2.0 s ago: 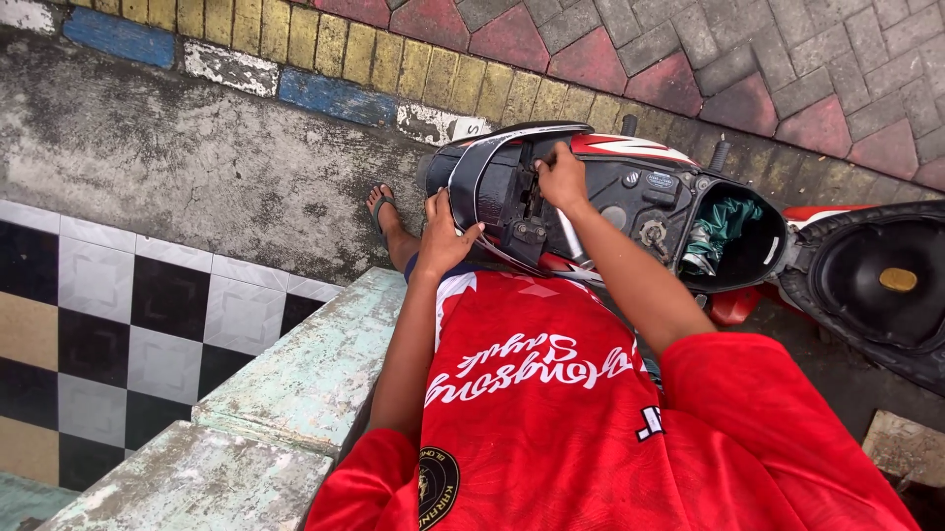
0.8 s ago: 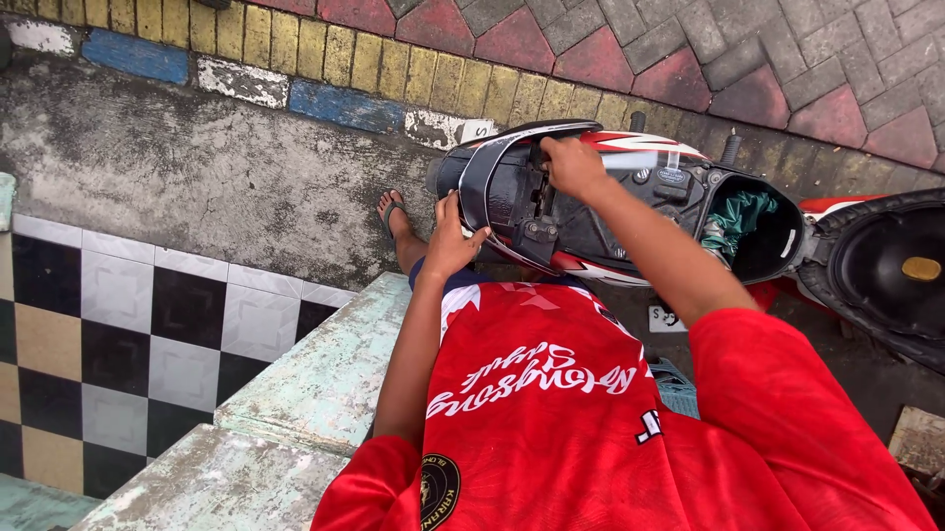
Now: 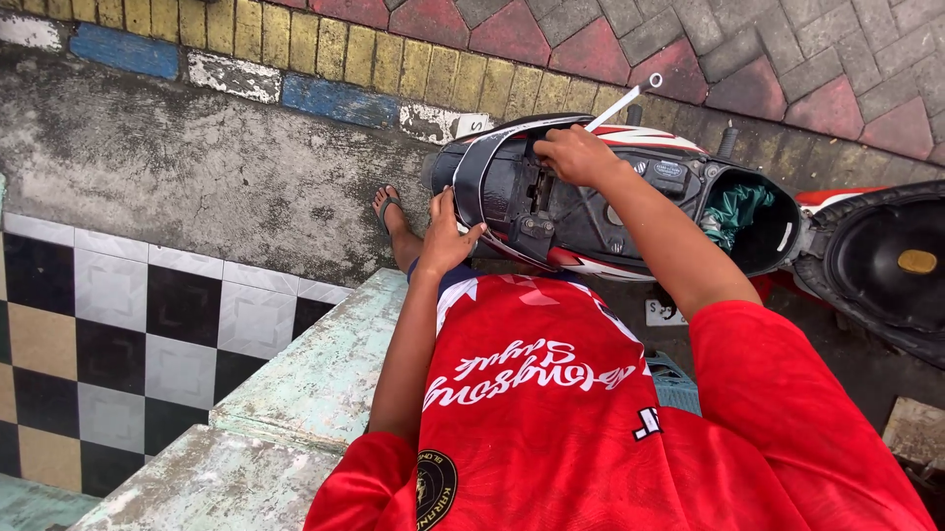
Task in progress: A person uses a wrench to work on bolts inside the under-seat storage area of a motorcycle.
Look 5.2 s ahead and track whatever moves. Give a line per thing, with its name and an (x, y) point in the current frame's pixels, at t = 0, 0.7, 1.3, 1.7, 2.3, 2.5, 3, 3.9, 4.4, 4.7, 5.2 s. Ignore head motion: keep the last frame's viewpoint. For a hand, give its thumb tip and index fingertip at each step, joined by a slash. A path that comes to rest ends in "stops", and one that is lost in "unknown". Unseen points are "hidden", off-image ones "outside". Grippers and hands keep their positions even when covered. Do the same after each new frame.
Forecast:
silver ring wrench: (605, 117) (569, 218) (593, 106) (604, 182) (618, 159) (610, 122) (602, 111) (601, 112) (607, 136) (548, 223) (606, 167)
right hand: (542, 163)/(540, 155) (549, 160)/(554, 159) (543, 164)/(541, 157) (539, 163)/(544, 155) (549, 187)/(550, 182) (543, 162)/(542, 154) (541, 162)/(536, 157) (542, 165)/(541, 157) (538, 163)/(540, 157) (543, 158)/(548, 157) (545, 197)/(547, 192)

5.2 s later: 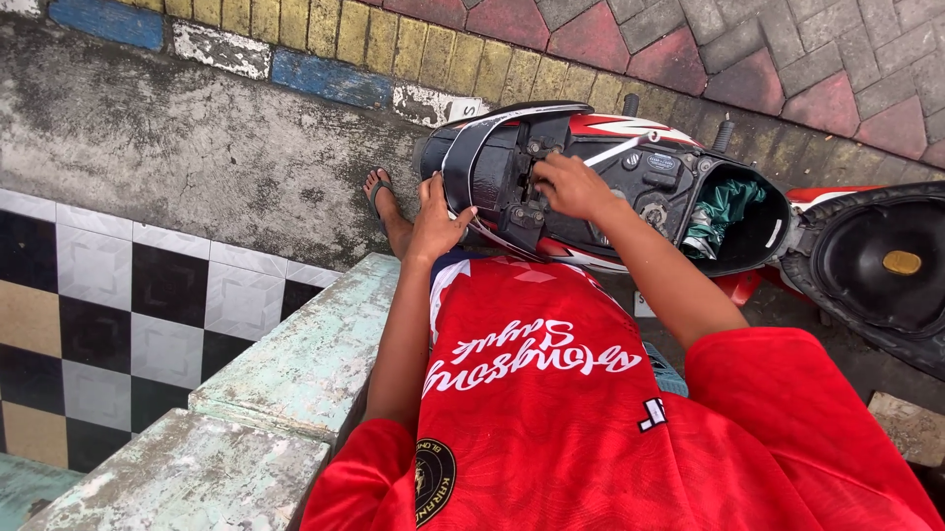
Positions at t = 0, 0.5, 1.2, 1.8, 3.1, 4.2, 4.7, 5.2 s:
silver ring wrench: (600, 158) (564, 166) (584, 211) (581, 177) (609, 214) (605, 231) (591, 247) (600, 225)
left hand: (474, 210)/(441, 174) (475, 211)/(442, 174) (475, 209)/(441, 174) (474, 206)/(441, 170) (509, 202)/(492, 172) (539, 189)/(542, 182) (519, 216)/(522, 204) (517, 219)/(522, 208)
right hand: (536, 187)/(538, 181) (518, 221)/(516, 215) (517, 217)/(517, 206) (522, 217)/(521, 209) (616, 163)/(617, 163) (612, 242)/(606, 234) (600, 251)/(599, 250) (601, 223)/(601, 223)

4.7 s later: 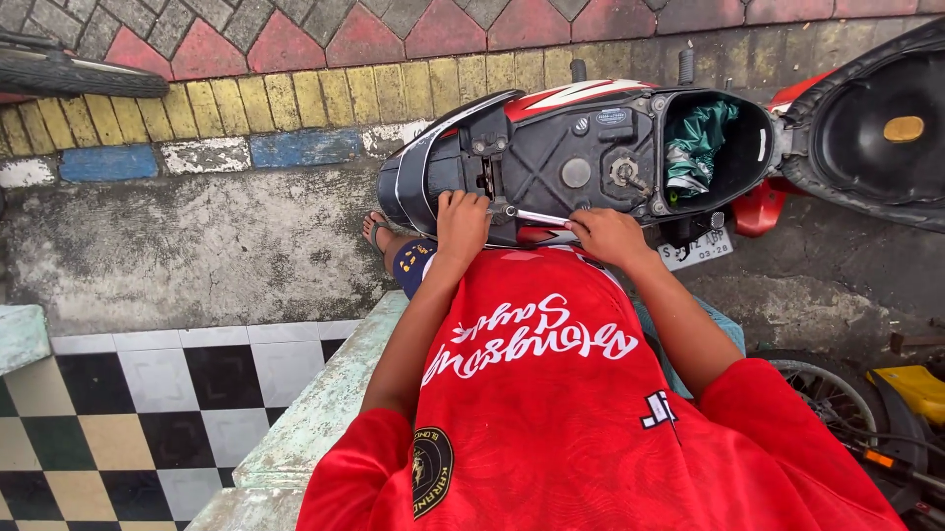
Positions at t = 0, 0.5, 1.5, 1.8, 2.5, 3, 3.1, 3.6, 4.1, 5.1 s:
silver ring wrench: (561, 223) (568, 199) (559, 232) (563, 232) (552, 167) (542, 146) (539, 141) (529, 148) (530, 128) (532, 137)
left hand: (488, 216)/(486, 204) (490, 219)/(492, 207) (491, 219)/(493, 209) (486, 218)/(488, 203) (490, 216)/(490, 203) (418, 204)/(388, 190) (416, 202)/(388, 190) stops
right hand: (570, 224)/(571, 223) (566, 197)/(569, 196) (569, 236)/(562, 236) (571, 237)/(563, 236) (565, 179)/(548, 159) (554, 146)/(525, 143) (552, 142)/(522, 142) (549, 154)/(523, 146) (548, 120)/(515, 128) (544, 140)/(517, 136)

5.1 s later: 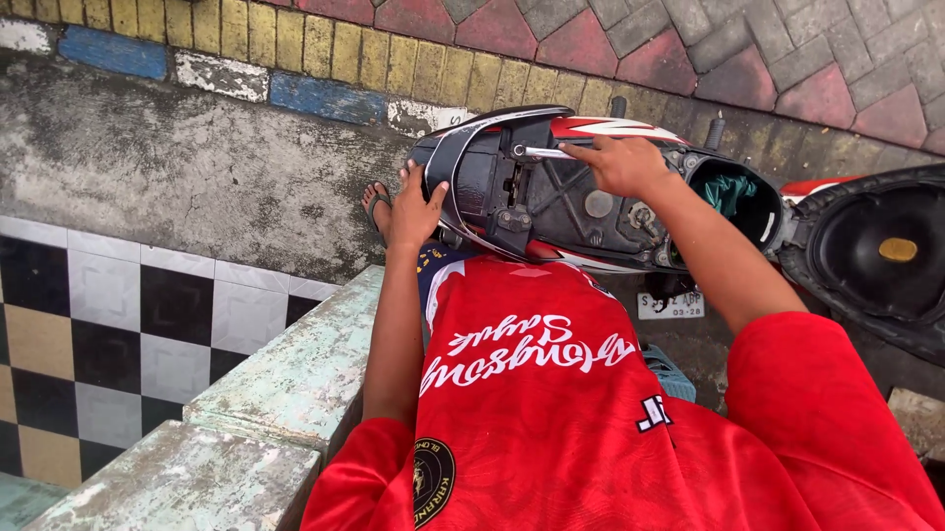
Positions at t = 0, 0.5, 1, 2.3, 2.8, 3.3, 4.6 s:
silver ring wrench: (579, 155) (571, 175) (571, 200) (570, 114) (558, 184) (567, 163) (565, 178)
right hand: (590, 161)/(563, 150) (585, 187)/(560, 167) (574, 206)/(569, 201) (549, 125)/(563, 115) (547, 178)/(553, 188) (563, 150)/(558, 152) (530, 164)/(543, 179)

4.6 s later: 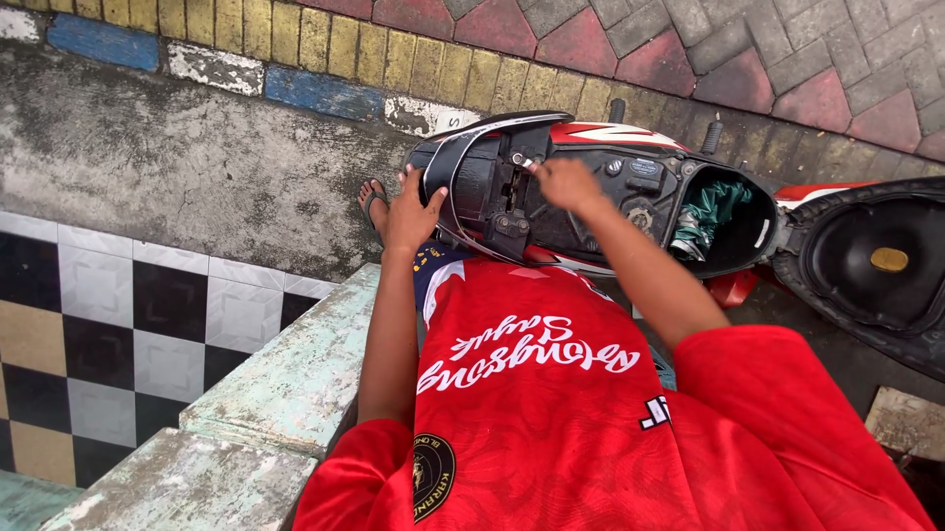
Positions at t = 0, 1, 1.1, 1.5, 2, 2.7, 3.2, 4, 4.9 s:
silver ring wrench: (564, 183) (567, 103) (563, 98) (572, 166) (547, 194) (571, 110) (523, 217) (577, 125) (557, 195)
right hand: (530, 168)/(542, 183) (530, 146)/(546, 137) (526, 143)/(536, 129) (533, 160)/(542, 167) (540, 162)/(527, 179) (534, 142)/(541, 142) (523, 181)/(513, 187) (533, 155)/(540, 148) (531, 167)/(532, 174)

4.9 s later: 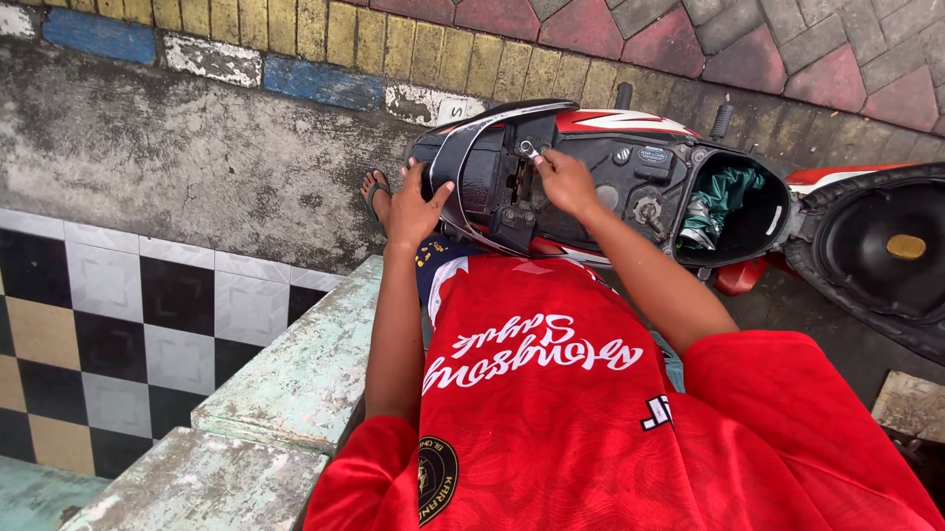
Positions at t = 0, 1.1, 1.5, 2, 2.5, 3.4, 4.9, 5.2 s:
silver ring wrench: (564, 186) (588, 117) (543, 205) (590, 153) (582, 105) (588, 146) (573, 185) (598, 182)
right hand: (536, 157)/(538, 164) (537, 141)/(550, 140) (528, 161)/(526, 181) (545, 146)/(554, 150) (531, 142)/(540, 135) (538, 147)/(545, 149) (556, 140)/(556, 144) (568, 145)/(570, 159)

